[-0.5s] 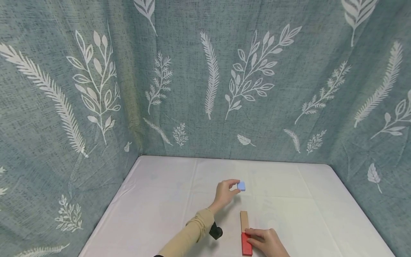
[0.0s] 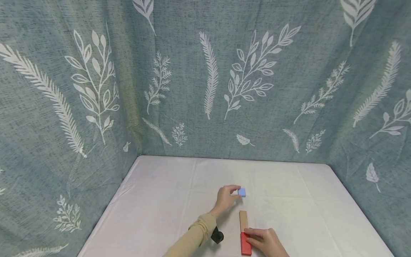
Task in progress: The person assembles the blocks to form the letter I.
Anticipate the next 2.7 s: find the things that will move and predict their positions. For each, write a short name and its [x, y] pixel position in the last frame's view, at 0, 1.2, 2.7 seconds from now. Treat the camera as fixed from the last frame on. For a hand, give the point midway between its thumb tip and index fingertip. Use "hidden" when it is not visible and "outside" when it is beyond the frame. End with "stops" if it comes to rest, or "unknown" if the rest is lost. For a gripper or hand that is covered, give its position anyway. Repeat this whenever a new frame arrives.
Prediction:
light blue cube block: [242, 193] [243, 202] [242, 203]
left hand: [231, 190] [232, 198] [232, 199]

